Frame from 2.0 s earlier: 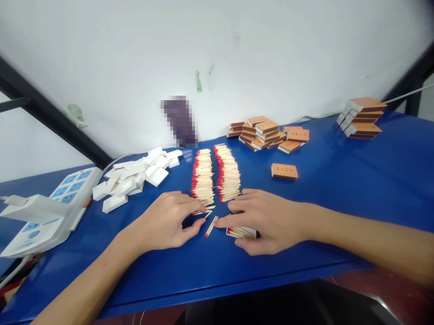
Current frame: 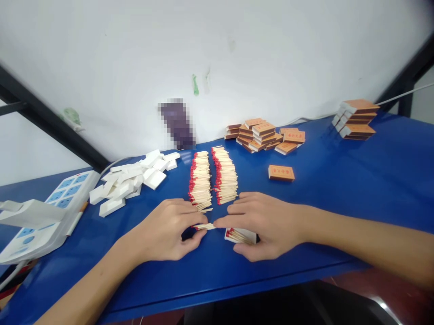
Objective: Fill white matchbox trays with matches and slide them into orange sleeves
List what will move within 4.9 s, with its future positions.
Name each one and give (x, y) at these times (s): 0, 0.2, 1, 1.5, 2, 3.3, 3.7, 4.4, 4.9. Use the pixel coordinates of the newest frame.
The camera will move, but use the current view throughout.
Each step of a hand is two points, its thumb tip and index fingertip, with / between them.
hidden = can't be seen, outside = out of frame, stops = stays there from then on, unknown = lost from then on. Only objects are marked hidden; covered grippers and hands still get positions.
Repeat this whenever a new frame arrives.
white matchbox tray: (240, 236) (239, 226) (239, 227) (238, 227) (239, 226) stops
left hand: (204, 229)/(209, 230) (198, 218)/(203, 218) (198, 214)/(205, 214) (200, 215)/(205, 217) (203, 219)/(205, 220) (191, 218)/(205, 217) (191, 217)/(203, 218) (190, 218)/(204, 219) (189, 221)/(199, 225)
right hand: (236, 249)/(215, 228) (234, 236)/(211, 213) (235, 234)/(213, 216) (233, 235)/(211, 219) (233, 235)/(212, 222) (229, 235)/(210, 213) (229, 234)/(212, 213) stops

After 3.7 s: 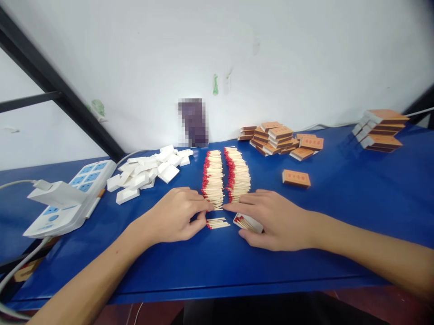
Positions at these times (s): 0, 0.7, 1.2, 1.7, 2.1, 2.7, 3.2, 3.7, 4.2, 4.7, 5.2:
left hand: (203, 213)/(214, 215) (203, 213)/(215, 216) (202, 216)/(210, 222) (204, 220)/(212, 223) (211, 221)/(207, 226) (209, 222)/(208, 229) (209, 221)/(209, 227) (205, 219)/(201, 223) (204, 222)/(204, 225) (204, 223)/(201, 226) (200, 218)/(200, 225)

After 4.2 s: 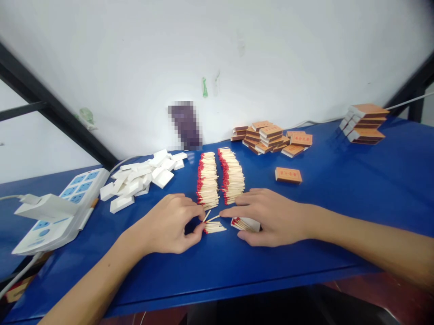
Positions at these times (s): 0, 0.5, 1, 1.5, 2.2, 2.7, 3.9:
white matchbox tray: (245, 224) (246, 224) (246, 224) (242, 230) (243, 230) (243, 229) (239, 243)
left hand: (201, 225)/(201, 229) (200, 226)/(198, 230) (197, 222)/(196, 229) (204, 212)/(202, 217) (206, 213)/(203, 220) (211, 237)/(205, 229) (220, 223)/(216, 226)
right hand: (240, 236)/(222, 219) (240, 234)/(224, 217) (240, 235)/(225, 218) (236, 243)/(219, 223) (237, 242)/(217, 216) (241, 244)/(219, 220) (235, 221)/(225, 224)

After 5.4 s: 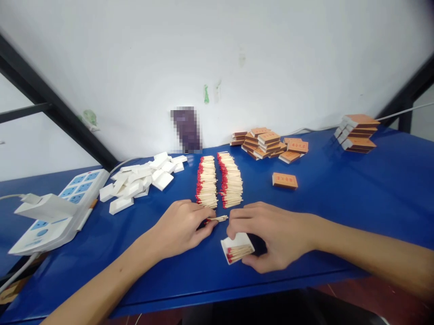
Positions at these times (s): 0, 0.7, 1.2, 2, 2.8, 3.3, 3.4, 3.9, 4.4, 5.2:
white matchbox tray: (237, 248) (229, 249) (229, 249) (229, 249) (229, 249) (228, 249) (228, 249) (227, 245) (230, 238) (232, 237)
small bunch of red-tipped matches: (218, 218) (222, 218) (220, 220) (224, 232) (228, 246) (229, 247) (229, 247) (228, 244) (231, 238) (232, 238)
left hand: (214, 221)/(211, 224) (220, 221)/(218, 222) (220, 221)/(217, 220) (221, 232)/(219, 234) (217, 222)/(218, 219) (216, 223)/(215, 224) (216, 223)/(212, 225) (214, 224)/(211, 227) (212, 222)/(209, 226) (212, 221)/(209, 223)
right hand: (250, 260)/(236, 244) (230, 223)/(227, 223) (231, 219)/(227, 224) (236, 233)/(233, 236) (240, 243)/(238, 252) (244, 265)/(232, 246) (243, 263)/(234, 246) (240, 257)/(236, 248) (242, 249)/(236, 233) (244, 250)/(235, 234)

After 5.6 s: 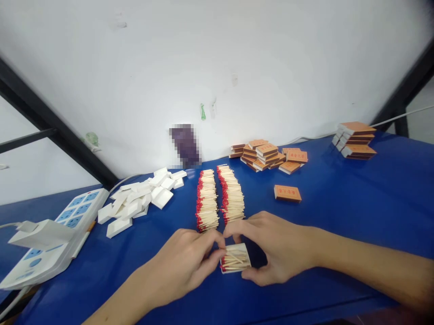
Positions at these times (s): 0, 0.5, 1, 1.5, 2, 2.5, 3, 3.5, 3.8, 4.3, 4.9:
second small bunch of red-tipped matches: hidden hidden hidden hidden hidden (209, 227) (208, 227) (210, 233) (208, 236) (211, 239) (210, 240)
left hand: (220, 252)/(222, 251) (221, 259)/(216, 258) (221, 258)/(214, 260) (208, 231)/(205, 240) (204, 229)/(202, 236) (208, 235)/(204, 231) (205, 230)/(206, 223) (203, 234)/(205, 236) (202, 238)/(204, 241) (204, 242)/(205, 247) (208, 241)/(211, 244)
right hand: (248, 275)/(226, 243) (245, 276)/(232, 262) (244, 277)/(232, 265) (243, 276)/(239, 259) (242, 269)/(242, 269) (243, 270)/(239, 255) (244, 264)/(231, 249) (246, 273)/(215, 237) (247, 274)/(217, 240) (251, 278)/(224, 252) (250, 272)/(226, 261)

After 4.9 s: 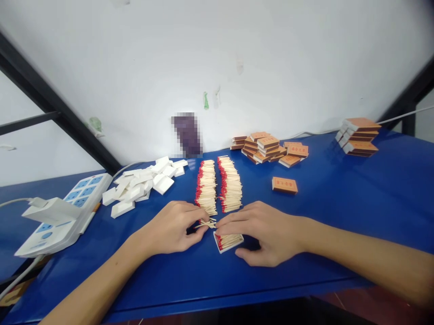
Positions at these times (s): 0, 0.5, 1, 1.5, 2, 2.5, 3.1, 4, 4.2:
white matchbox tray: (229, 240) (228, 240) (229, 255) (228, 255) (225, 260) (224, 256) (226, 255) (226, 253) (226, 251)
right hand: (242, 253)/(221, 242) (243, 251)/(222, 244) (246, 264)/(222, 258) (246, 261)/(224, 259) (244, 270)/(217, 261) (241, 270)/(217, 259) (241, 262)/(215, 253) (240, 264)/(215, 246) (241, 257)/(220, 247)

